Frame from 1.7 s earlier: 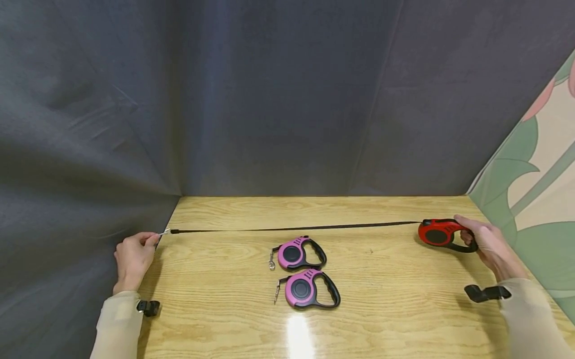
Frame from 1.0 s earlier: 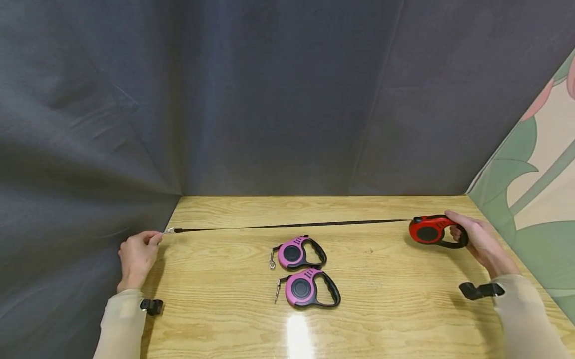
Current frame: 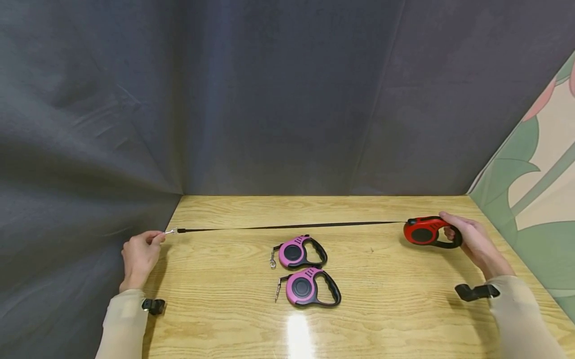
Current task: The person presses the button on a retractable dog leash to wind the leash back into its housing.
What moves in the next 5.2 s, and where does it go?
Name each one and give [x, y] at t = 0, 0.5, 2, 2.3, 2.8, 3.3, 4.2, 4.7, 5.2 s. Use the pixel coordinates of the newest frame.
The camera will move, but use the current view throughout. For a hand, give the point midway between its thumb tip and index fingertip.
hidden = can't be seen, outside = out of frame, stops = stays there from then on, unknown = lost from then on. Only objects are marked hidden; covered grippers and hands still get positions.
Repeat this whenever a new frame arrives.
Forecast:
red retractable dog leash: [428, 232] [425, 232] [419, 233] [418, 232] [413, 233] [410, 233] [402, 232] [398, 231] [394, 231]
left hand: [168, 235] [171, 234] [174, 233] [175, 233] [176, 233] [179, 234] [183, 232] [184, 231] [188, 230]
right hand: [449, 220] [446, 221] [441, 222] [439, 222] [435, 222] [431, 222] [422, 222] [418, 221] [415, 221]

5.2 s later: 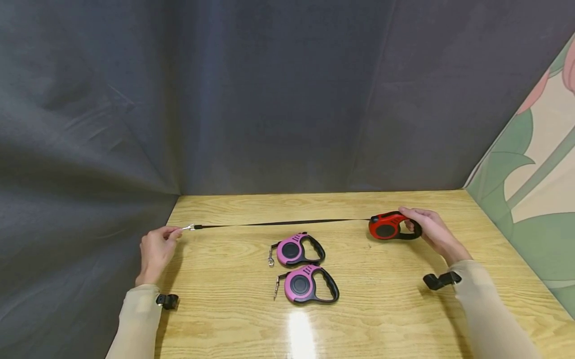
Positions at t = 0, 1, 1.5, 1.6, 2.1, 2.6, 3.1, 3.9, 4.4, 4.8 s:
red retractable dog leash: [391, 226] [378, 228] [375, 229] [375, 228] [371, 229] [367, 229] [363, 229] [358, 231] [354, 230] [351, 230]
left hand: [186, 230] [194, 230] [196, 230] [196, 231] [200, 231] [202, 231] [205, 232] [209, 232] [213, 230] [214, 231]
right hand: [411, 216] [398, 219] [396, 219] [395, 219] [391, 219] [385, 218] [382, 219] [376, 220] [372, 220] [369, 219]

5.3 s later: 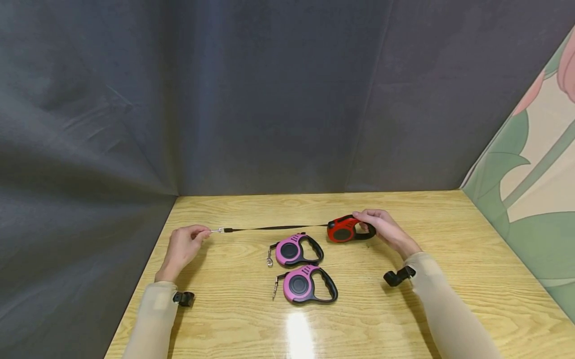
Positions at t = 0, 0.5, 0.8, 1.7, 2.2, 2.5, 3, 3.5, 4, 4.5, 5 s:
red retractable dog leash: [347, 230] [345, 231] [343, 231] [340, 232] [337, 231] [336, 231] [333, 232] [332, 232] stops
left hand: [216, 231] [219, 232] [220, 232] [224, 233] [227, 233] [228, 233] [229, 234] [231, 234] [232, 233] stops
right hand: [365, 219] [362, 220] [360, 221] [358, 221] [356, 221] [353, 222] [352, 222] [350, 222] stops

